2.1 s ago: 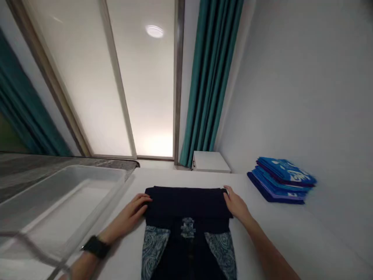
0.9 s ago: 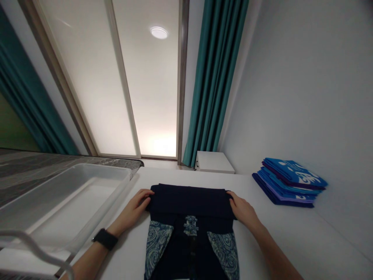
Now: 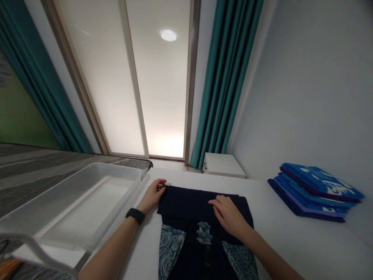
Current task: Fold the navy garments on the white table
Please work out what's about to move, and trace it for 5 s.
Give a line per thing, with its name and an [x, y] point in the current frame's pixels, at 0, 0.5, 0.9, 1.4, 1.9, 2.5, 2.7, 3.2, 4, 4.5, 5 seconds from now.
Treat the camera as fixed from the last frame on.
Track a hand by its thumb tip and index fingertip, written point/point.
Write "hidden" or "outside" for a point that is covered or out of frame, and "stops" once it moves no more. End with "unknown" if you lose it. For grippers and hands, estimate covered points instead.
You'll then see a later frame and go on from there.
left hand: [165, 187]/[167, 183] [163, 189]/[165, 184] [163, 188]/[165, 186] [168, 188]/[170, 181] [192, 212]/[194, 197] [191, 213]/[193, 197] [191, 213]/[193, 197] [197, 210]/[198, 194] [180, 197]/[180, 185] [171, 187]/[173, 183] [171, 188]/[174, 186]
right hand: [216, 206]/[208, 204] [172, 188]/[166, 189] [169, 190]/[167, 190] [179, 193]/[175, 186] [237, 195]/[236, 190] [246, 195]/[240, 192] [247, 194]/[241, 190] [224, 199]/[221, 189] [229, 204]/[229, 193] [235, 197]/[230, 190] [234, 194]/[230, 193]

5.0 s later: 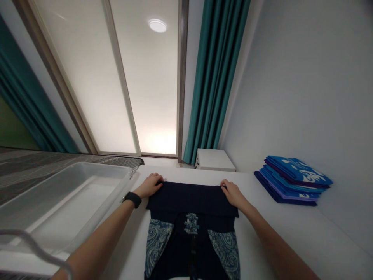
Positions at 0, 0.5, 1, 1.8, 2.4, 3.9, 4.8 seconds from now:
navy garment with paisley panels: [192, 224] [190, 220] [190, 208] [189, 229] [190, 229] [191, 215] [191, 215]
left hand: [161, 185]/[164, 183] [159, 182]/[162, 182] [158, 173]/[160, 174] [138, 241]/[142, 236] [162, 223]/[169, 207] [160, 190]/[159, 193] [164, 193]/[165, 194]
right hand: [222, 188]/[219, 186] [224, 190]/[223, 190] [226, 178]/[225, 179] [242, 247]/[234, 239] [220, 223]/[213, 209] [223, 195]/[223, 198] [220, 195]/[218, 194]

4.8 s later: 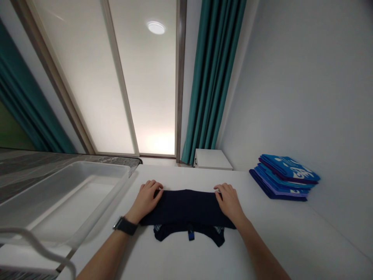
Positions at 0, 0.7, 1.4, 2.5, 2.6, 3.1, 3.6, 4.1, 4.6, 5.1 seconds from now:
navy garment with paisley panels: [188, 211] [189, 212] [190, 213] [189, 220] [189, 220] [190, 219] [189, 218] stops
left hand: [163, 190]/[163, 191] [156, 226]/[162, 225] [150, 212]/[157, 212] [158, 241]/[162, 236] [156, 239]/[162, 236] [157, 235]/[160, 239] [160, 217]/[171, 205] [174, 217]/[178, 202] [199, 212]/[200, 195] [201, 212]/[198, 193]
right hand: [217, 191]/[214, 191] [222, 229]/[211, 226] [231, 213]/[223, 212] [235, 239]/[223, 236] [236, 239]/[225, 236] [235, 242]/[225, 240] [199, 217]/[194, 201] [196, 210]/[195, 196] [203, 207]/[203, 194] unknown

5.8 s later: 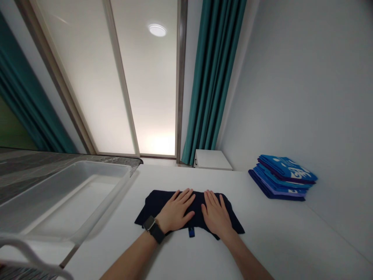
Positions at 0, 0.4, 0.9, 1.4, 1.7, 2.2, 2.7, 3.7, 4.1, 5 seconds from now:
left hand: [193, 213]/[197, 195] [194, 215]/[194, 193] [180, 207]/[181, 191] [172, 197]/[173, 187] [153, 184]/[156, 184] [158, 188]/[161, 186] [158, 190]/[160, 188] [157, 188]/[160, 187] [165, 192]/[169, 189] [160, 203]/[161, 202]
right hand: [203, 205]/[204, 192] [203, 205]/[204, 192] [203, 204]/[206, 192] [215, 200]/[218, 190] [223, 197]/[222, 190] [225, 197]/[220, 191] [222, 197]/[216, 193] [220, 195]/[216, 191] [210, 198]/[204, 193] [215, 205]/[216, 204]

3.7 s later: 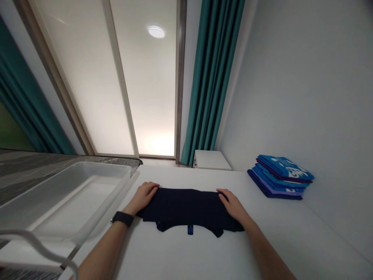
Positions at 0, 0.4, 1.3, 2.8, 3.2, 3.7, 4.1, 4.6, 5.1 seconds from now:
navy garment with paisley panels: [189, 208] [188, 209] [189, 218] [189, 209] [189, 210] [189, 211] [189, 211] [189, 212] [189, 217]
left hand: [157, 188]/[160, 188] [166, 192]/[169, 189] [160, 203]/[162, 202] [163, 190]/[164, 188] [169, 193]/[171, 187] [169, 194]/[171, 187] [168, 190]/[168, 193] [167, 191]/[170, 188] [165, 196]/[168, 193]
right hand: [220, 195]/[216, 191] [210, 198]/[204, 193] [215, 205]/[216, 204] [217, 194]/[212, 187] [211, 194]/[210, 186] [210, 194]/[207, 188] [212, 193]/[209, 190] [212, 193]/[208, 188] [215, 201]/[211, 194]

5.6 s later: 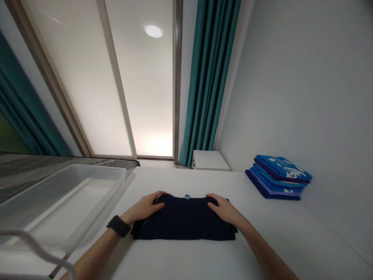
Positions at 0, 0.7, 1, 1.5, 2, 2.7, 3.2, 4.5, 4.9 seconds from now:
left hand: [164, 204]/[167, 194] [161, 200]/[161, 203] [160, 198]/[160, 202] [161, 200]/[162, 202] [160, 198]/[161, 204] [160, 198]/[158, 205] [159, 197]/[159, 202] [162, 197]/[161, 201] [161, 199]/[162, 204]
right hand: [210, 203]/[205, 195] [214, 201]/[213, 203] [211, 199]/[211, 201] [210, 201]/[211, 204] [212, 197]/[211, 202] [211, 205]/[209, 204] [217, 199]/[212, 199] [198, 204]/[198, 195] [198, 198]/[196, 190]

